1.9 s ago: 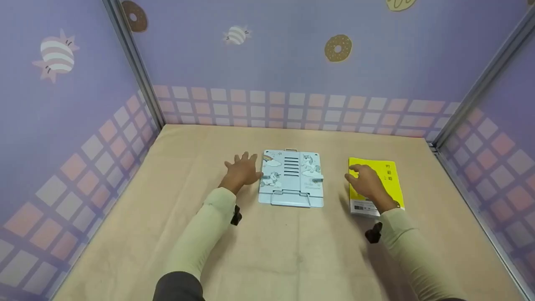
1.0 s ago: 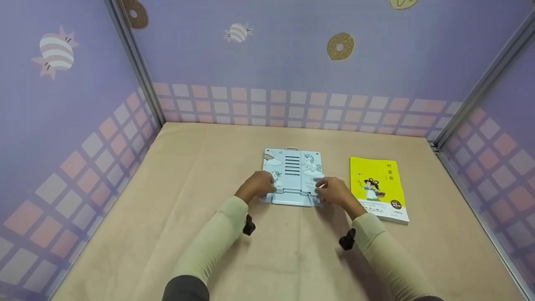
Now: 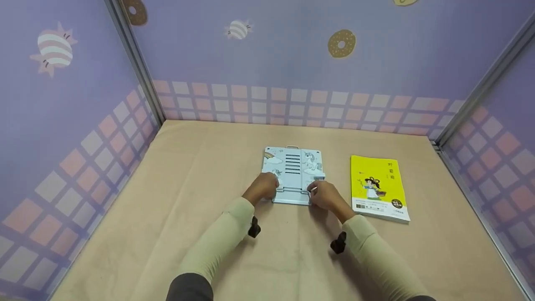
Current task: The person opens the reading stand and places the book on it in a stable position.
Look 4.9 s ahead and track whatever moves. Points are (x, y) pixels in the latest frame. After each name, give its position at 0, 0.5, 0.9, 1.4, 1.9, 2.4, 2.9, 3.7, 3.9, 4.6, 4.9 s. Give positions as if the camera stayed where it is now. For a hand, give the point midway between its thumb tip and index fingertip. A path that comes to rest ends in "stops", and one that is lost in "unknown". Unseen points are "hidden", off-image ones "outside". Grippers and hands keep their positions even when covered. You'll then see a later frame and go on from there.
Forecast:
left hand: (271, 189) (272, 188) (272, 188) (272, 189) (276, 179) (264, 164) (267, 165) (267, 160) (265, 156) (261, 153) (259, 155)
right hand: (306, 192) (306, 192) (306, 191) (305, 192) (306, 184) (322, 171) (319, 171) (321, 169) (323, 167) stops

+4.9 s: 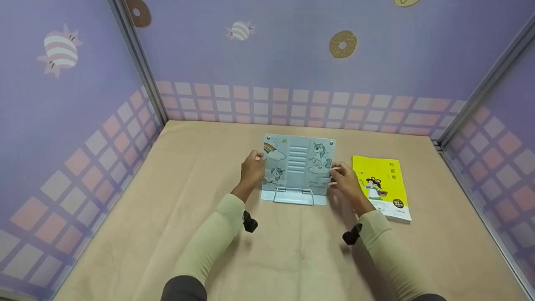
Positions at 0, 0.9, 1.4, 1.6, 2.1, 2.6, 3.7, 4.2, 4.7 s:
light blue unicorn reading stand: (297, 167) (299, 172) (296, 174) (293, 174) (290, 175) stops
left hand: (261, 154) (276, 137) (285, 132) (288, 135) (288, 134) (285, 131) (291, 124) stops
right hand: (326, 165) (322, 181) (309, 189) (301, 195) (288, 196) (318, 187) (341, 183) (331, 177) (315, 182)

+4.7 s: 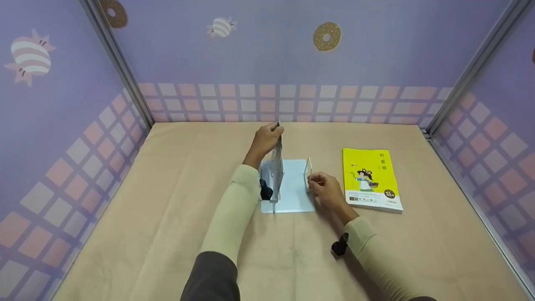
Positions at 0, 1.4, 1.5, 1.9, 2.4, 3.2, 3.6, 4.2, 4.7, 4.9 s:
light blue unicorn reading stand: (278, 170) (294, 171) (294, 172) (292, 171) (292, 171) (291, 171) (291, 171) (289, 170) (293, 167) (293, 166)
left hand: (278, 122) (300, 129) (299, 127) (296, 125) (292, 128) (289, 129) (287, 129) (273, 130) (265, 136) (263, 138)
right hand: (306, 178) (301, 186) (300, 187) (299, 185) (287, 189) (287, 192) (287, 188) (304, 183) (320, 174) (322, 172)

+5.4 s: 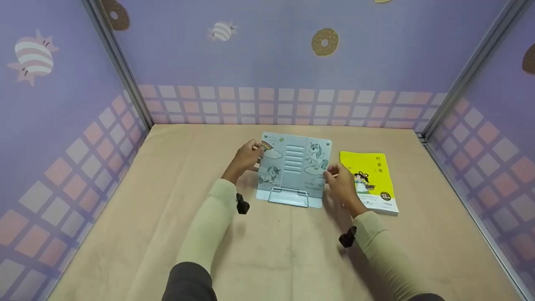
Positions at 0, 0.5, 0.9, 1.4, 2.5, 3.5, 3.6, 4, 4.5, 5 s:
yellow book: (368, 181) (368, 181) (368, 181) (368, 181) (365, 179) (365, 180) (366, 181) (369, 176) (364, 154) (339, 137)
left hand: (260, 146) (260, 150) (259, 145) (291, 131) (348, 189) (339, 186) (341, 187) (346, 184) (333, 161) (304, 143)
right hand: (323, 168) (322, 164) (323, 165) (344, 156) (379, 186) unknown

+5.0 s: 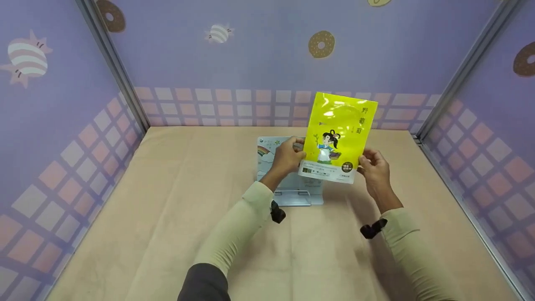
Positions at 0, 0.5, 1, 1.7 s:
yellow book: (337, 138) (314, 130) (301, 135) (297, 145)
left hand: (302, 145) (280, 139) (269, 141) (266, 147)
right hand: (356, 150) (334, 142) (323, 143) (318, 148)

